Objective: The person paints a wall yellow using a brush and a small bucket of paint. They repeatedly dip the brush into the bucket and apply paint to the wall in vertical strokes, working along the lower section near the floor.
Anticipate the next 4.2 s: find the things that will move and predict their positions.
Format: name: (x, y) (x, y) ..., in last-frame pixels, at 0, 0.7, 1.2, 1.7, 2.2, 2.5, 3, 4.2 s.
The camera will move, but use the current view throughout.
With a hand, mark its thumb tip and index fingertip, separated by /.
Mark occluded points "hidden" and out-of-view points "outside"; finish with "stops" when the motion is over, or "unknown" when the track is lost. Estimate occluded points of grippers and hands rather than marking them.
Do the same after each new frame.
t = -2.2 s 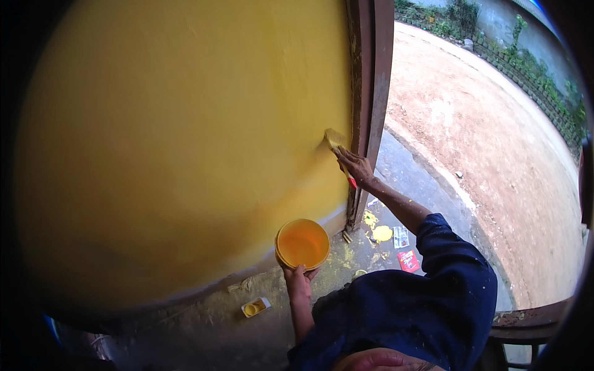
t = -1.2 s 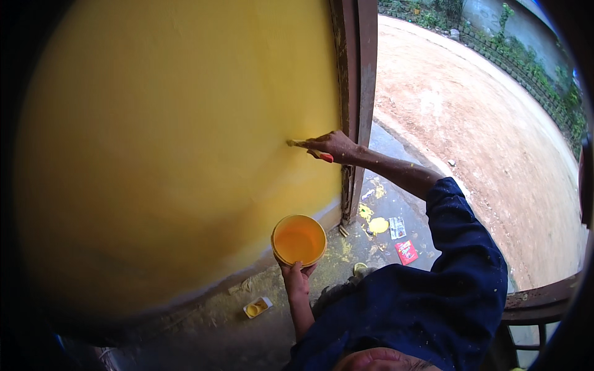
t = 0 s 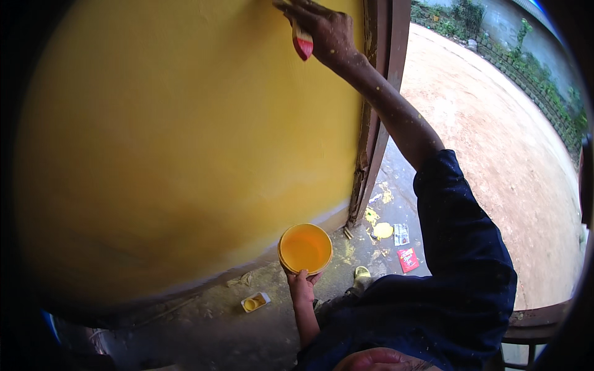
wide paintbrush with red-tipped handle: (296, 22) (311, 80) (320, 115) (291, 107) (285, 146) (282, 165) hidden (268, 80)
small yellow paint bucket: (305, 249) (302, 248) (307, 241) (310, 240) (306, 241) (309, 239) (301, 231) (300, 236)
left hand: (307, 270)/(291, 258) (304, 267)/(288, 255) (307, 262)/(291, 248) (310, 262)/(293, 247) (306, 262)/(291, 248) (308, 261)/(291, 247) (301, 256)/(286, 241) (300, 258)/(283, 243)
right hand: (300, 27)/(286, 10) outside (316, 118)/(309, 105) (293, 118)/(286, 102) outside (289, 171)/(279, 162) (276, 2)/outside (267, 84)/(255, 73)

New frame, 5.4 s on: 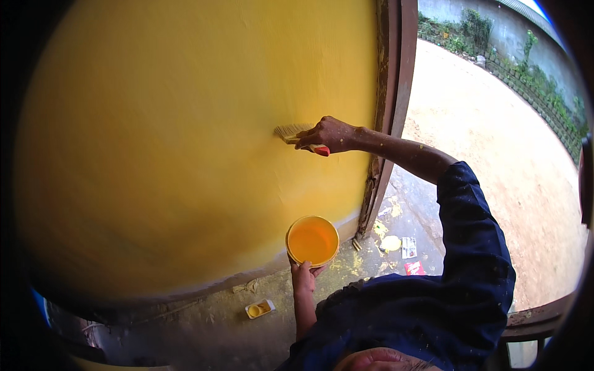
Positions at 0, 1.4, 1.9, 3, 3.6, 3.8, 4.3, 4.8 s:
wide paintbrush with red-tipped handle: (300, 140) (300, 150) (317, 174) (316, 240) (318, 239) (322, 239) (351, 168) (356, 149)
small yellow paint bucket: (312, 242) (306, 244) (304, 239) (300, 249) (308, 246) (311, 249) (301, 262) (276, 268)
left hand: (310, 262)/(298, 249) (307, 262)/(292, 250) (305, 259)/(288, 247) (311, 273)/(290, 258) (318, 268)/(292, 256) (322, 268)/(302, 258) (303, 280)/(284, 272) (279, 287)/(261, 277)
right hand: (308, 136)/(296, 135) (302, 150)/(295, 145) (320, 180)/(310, 176) (310, 240)/(311, 232) (319, 244)/(316, 233) (320, 236)/(318, 232) (356, 174)/(359, 167) (361, 158)/(363, 148)

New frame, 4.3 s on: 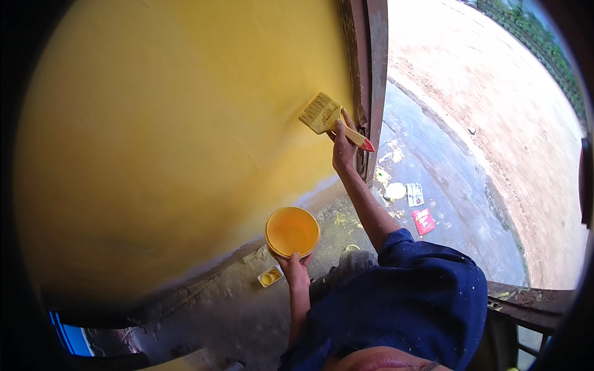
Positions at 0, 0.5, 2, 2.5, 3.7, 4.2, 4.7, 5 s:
wide paintbrush with red-tipped handle: (332, 121) (333, 98) (303, 150) (311, 165) (296, 147) (322, 150) (344, 152) (340, 79)
small yellow paint bucket: (292, 233) (268, 241) (274, 243) (271, 245) (281, 244) (286, 239) stops
left hand: (297, 253)/(277, 245) (274, 261)/(256, 253) (276, 264)/(279, 255) (273, 266)/(275, 256) (285, 264)/(287, 254) (288, 259)/(291, 250) (296, 256)/(297, 248) (293, 258)/(291, 249)
right hand: (338, 127)/(342, 118) (340, 108)/(342, 96) (302, 147)/(312, 135) (308, 156)/(318, 149) (297, 151)/(307, 135) (322, 145)/(329, 136) (345, 149)/(350, 146) (344, 87)/(349, 71)

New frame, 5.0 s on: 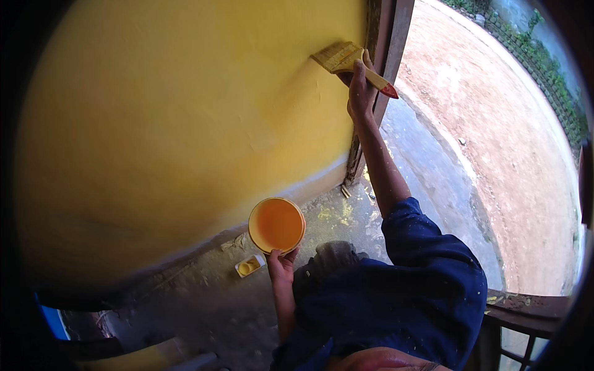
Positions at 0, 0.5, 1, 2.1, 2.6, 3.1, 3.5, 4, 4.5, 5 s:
wide paintbrush with red-tipped handle: (353, 66) (311, 109) (309, 151) (272, 66) (252, 13) (275, 83) (284, 142) (277, 137) (277, 107) (283, 57)
small yellow paint bucket: (277, 226) (259, 222) (254, 220) (242, 219) (235, 217) (234, 220) (235, 218) (236, 214) (245, 215) (240, 217)
left hand: (280, 248)/(278, 238) (262, 244)/(264, 234) (258, 242)/(259, 232) (245, 241)/(242, 229) (236, 239)/(232, 226) (234, 241)/(231, 229) (236, 240)/(233, 227) (236, 235)/(233, 223) (243, 236)/(242, 224) (240, 238)/(234, 226)
right hand: (357, 75)/(362, 60) (314, 105)/(321, 94) (308, 142)/(311, 137) (276, 81)/(281, 65) (256, 31)/(258, 18) (274, 91)/(275, 82) (283, 127)/(284, 124) (276, 129)/(279, 125) (278, 112)/(277, 105) (290, 69)/(287, 63)

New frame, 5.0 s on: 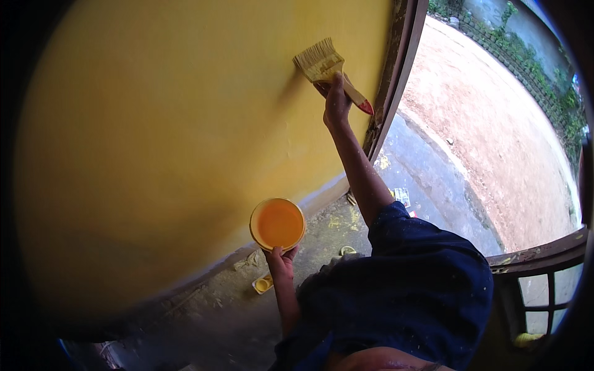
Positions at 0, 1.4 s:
wide paintbrush with red-tipped handle: (330, 73) (350, 90)
right hand: (338, 84)/(331, 79) (347, 90)/(349, 82)

